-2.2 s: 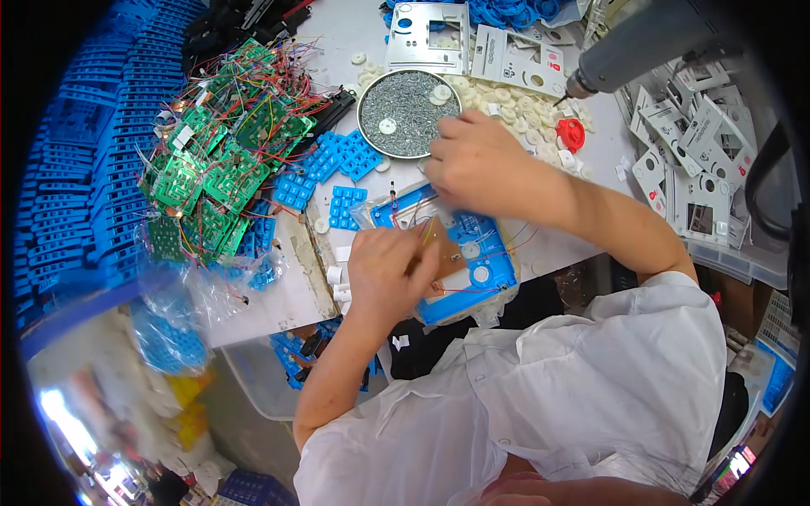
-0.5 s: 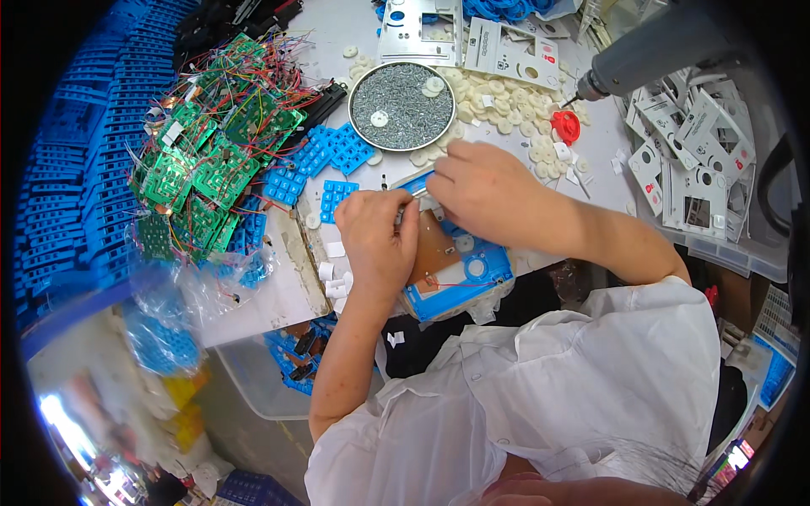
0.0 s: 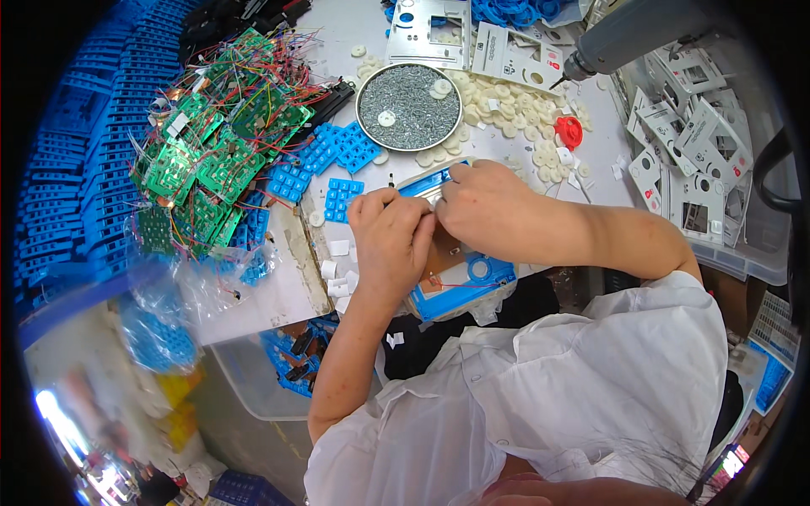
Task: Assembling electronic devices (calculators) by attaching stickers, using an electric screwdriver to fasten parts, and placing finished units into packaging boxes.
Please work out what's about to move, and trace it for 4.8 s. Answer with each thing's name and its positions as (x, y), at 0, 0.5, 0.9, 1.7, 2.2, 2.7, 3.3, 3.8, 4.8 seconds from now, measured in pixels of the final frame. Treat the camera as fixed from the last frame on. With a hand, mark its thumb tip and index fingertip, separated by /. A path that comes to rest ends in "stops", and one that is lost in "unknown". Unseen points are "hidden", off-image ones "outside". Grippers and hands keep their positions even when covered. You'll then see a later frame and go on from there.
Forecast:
left hand: (431, 217)/(427, 210) (430, 212)/(426, 205) (433, 212)/(425, 208) (438, 214)/(438, 209) (441, 218)/(438, 211) (441, 213)/(436, 210) (436, 214)/(433, 205) (416, 202)/(418, 195) (431, 219)/(431, 217)
right hand: (464, 227)/(462, 218) (465, 235)/(466, 227) (457, 218)/(459, 212) (469, 228)/(465, 218) (457, 219)/(453, 210) (476, 243)/(465, 225) (450, 213)/(437, 199) (450, 223)/(449, 212) (489, 223)/(477, 206)

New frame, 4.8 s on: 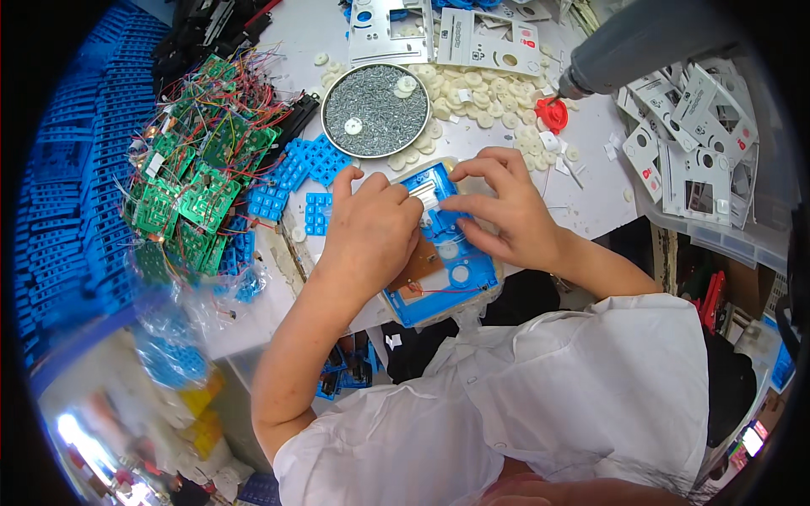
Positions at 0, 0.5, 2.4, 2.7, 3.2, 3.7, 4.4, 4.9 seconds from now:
brown circuit board with wires: (419, 262) hidden (406, 252) (404, 258) (404, 261) (402, 255) stops
left hand: (410, 223)/(409, 221) (427, 225)/(421, 220) (375, 204)/(367, 198) (387, 228)/(377, 224) (396, 237)/(390, 232) (391, 235)/(386, 231) (382, 227)/(375, 228) (392, 230)/(381, 229)
right hand: (471, 223)/(453, 206) (470, 226)/(459, 211) (448, 240)/(426, 214) (409, 233)/(389, 210) (431, 241)/(388, 222) (432, 230)/(383, 209) (412, 198)/(398, 193) (310, 32)/(308, 18)

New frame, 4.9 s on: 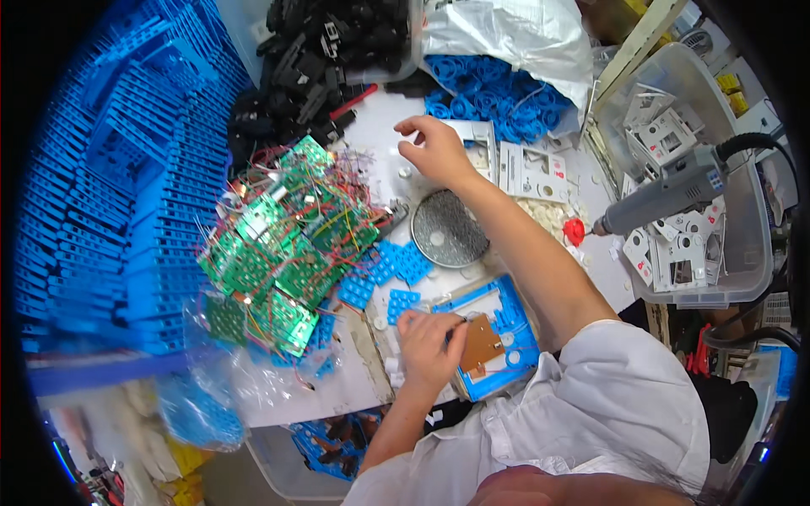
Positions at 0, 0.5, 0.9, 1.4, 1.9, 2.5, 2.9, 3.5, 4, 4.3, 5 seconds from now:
black plastic slot module: hidden hidden (438, 186) (498, 323) (486, 328) (486, 350) (491, 349) (490, 354) (491, 358) stops
left hand: (464, 324)/(459, 323) (472, 335)/(470, 332) (465, 341)/(467, 337) (433, 327)/(435, 320) (440, 331)/(439, 326) (452, 341)/(454, 335) (465, 347)/(467, 341) (464, 348)/(464, 345) (465, 352)/(461, 352) (467, 352)/(462, 355) (477, 382)/(468, 351)
right hand: (402, 146)/(399, 131) (395, 69)/(392, 63) (467, 165)/(458, 152) (493, 317)/(454, 305) (500, 359)/(490, 326) (510, 351)/(491, 328) (513, 350)/(493, 326) (516, 355)/(486, 332) (515, 363)/(483, 344) (510, 362)/(483, 351) (507, 365)/(484, 350)

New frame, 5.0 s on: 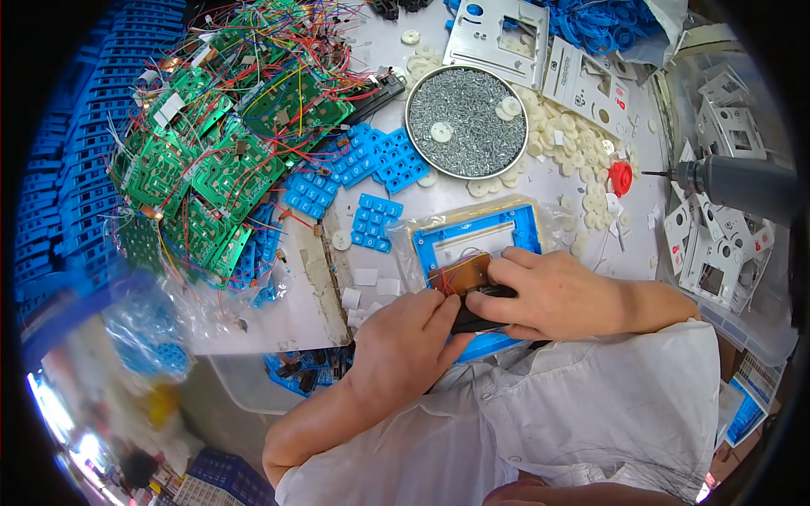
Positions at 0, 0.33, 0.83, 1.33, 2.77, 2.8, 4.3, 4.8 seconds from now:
black plastic slot module: (478, 312) (479, 311) (478, 311) (482, 310) (470, 303) (470, 303) (480, 297) (474, 297)
gray electric screwdriver: (751, 186) (751, 186) (751, 186) (751, 186) (763, 194) (757, 182) (672, 404) (659, 388)
left hand: (460, 341)/(456, 300) (464, 339)/(459, 301) (460, 338)/(461, 298) (463, 335)/(465, 294) (466, 131)/(466, 132) (464, 129)/(465, 134) (489, 342)/(479, 335) (461, 328)/(452, 296)
right hand: (503, 329)/(479, 305) (504, 319)/(481, 306) (503, 323)/(478, 306) (512, 328)/(482, 289) (717, 193)/(774, 178) (711, 172)/(766, 149) (570, 454)/(584, 424) (553, 413)/(564, 383)

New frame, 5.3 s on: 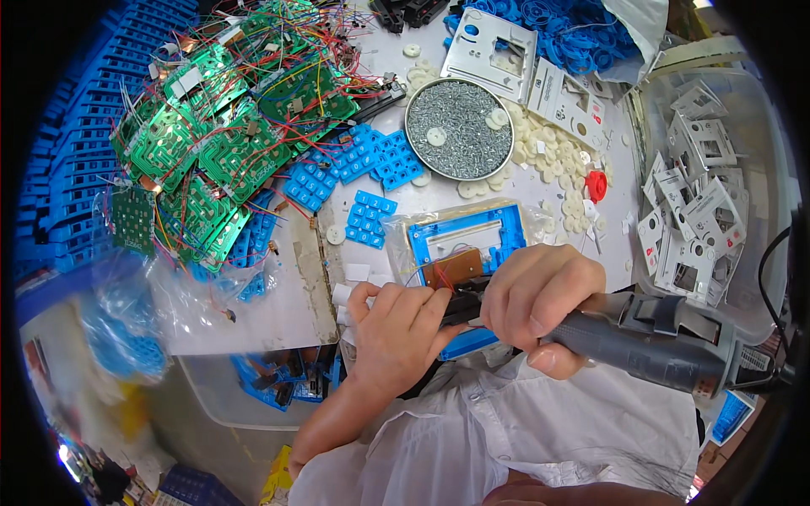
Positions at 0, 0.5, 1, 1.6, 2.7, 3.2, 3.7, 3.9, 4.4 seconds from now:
brown circuit board with wires: (453, 269) (453, 269) (453, 269) (453, 269) (453, 269) (453, 269) (467, 288) stops
black plastic slot module: (462, 304) (467, 303) (476, 296) (473, 301) (467, 298) (465, 234) (458, 240) (458, 239) (466, 233)
gray electric screwdriver: (626, 339) (599, 372) (591, 389) (594, 367) (711, 142) stops
left hand: (454, 330)/(447, 294) (456, 330)/(450, 290) (459, 330)/(451, 289) (456, 325)/(452, 294) (452, 326)/(452, 283) (446, 293)/(430, 254) (437, 284)/(449, 263) stops
right hand: (522, 364)/(537, 330) (509, 377)/(523, 349) (508, 384)/(520, 365) (480, 357)/(506, 335) (545, 308)/(578, 278) (498, 244)/(487, 216) (497, 265)/(475, 223) (497, 259)/(475, 219) (500, 261)/(481, 210)

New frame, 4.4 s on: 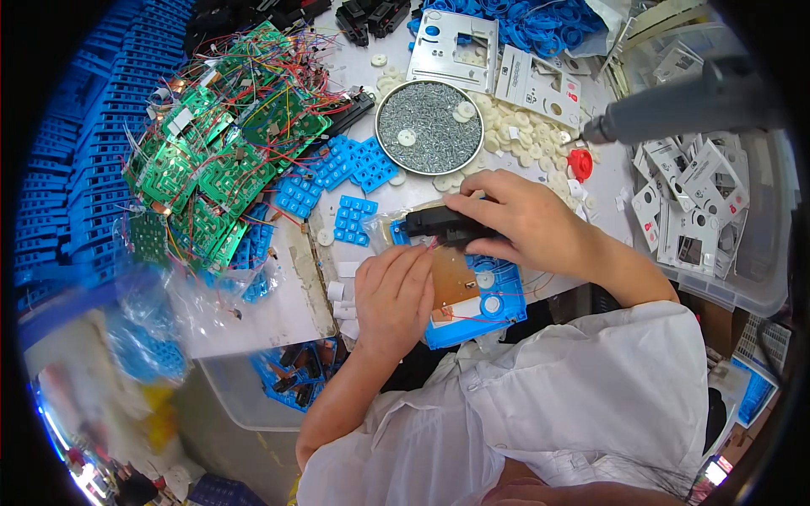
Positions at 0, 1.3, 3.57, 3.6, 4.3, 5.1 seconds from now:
blue plastic housing: (458, 272) (455, 271) (462, 269) (462, 269) (462, 273) (294, 385)
brown circuit board with wires: (449, 277) (448, 276) (457, 279) (458, 278) (455, 287) (297, 400)
black plastic slot module: (451, 225) (438, 228) (460, 221) (460, 223) (466, 222) (260, 394)
gray electric screwdriver: (677, 109) (677, 109) (634, 200) (629, 194) (617, 137) hidden
left hand: (422, 276)/(430, 253) (421, 277)/(431, 252) (453, 247)/(451, 221) (451, 248)/(451, 221) (455, 250)/(455, 217) (272, 391)/(249, 382)
right hand: (480, 248)/(450, 200) (486, 248)/(448, 213) (560, 239)/(532, 190) (550, 223)/(522, 179) (570, 195)/(496, 124) (617, 62)/(621, 18)

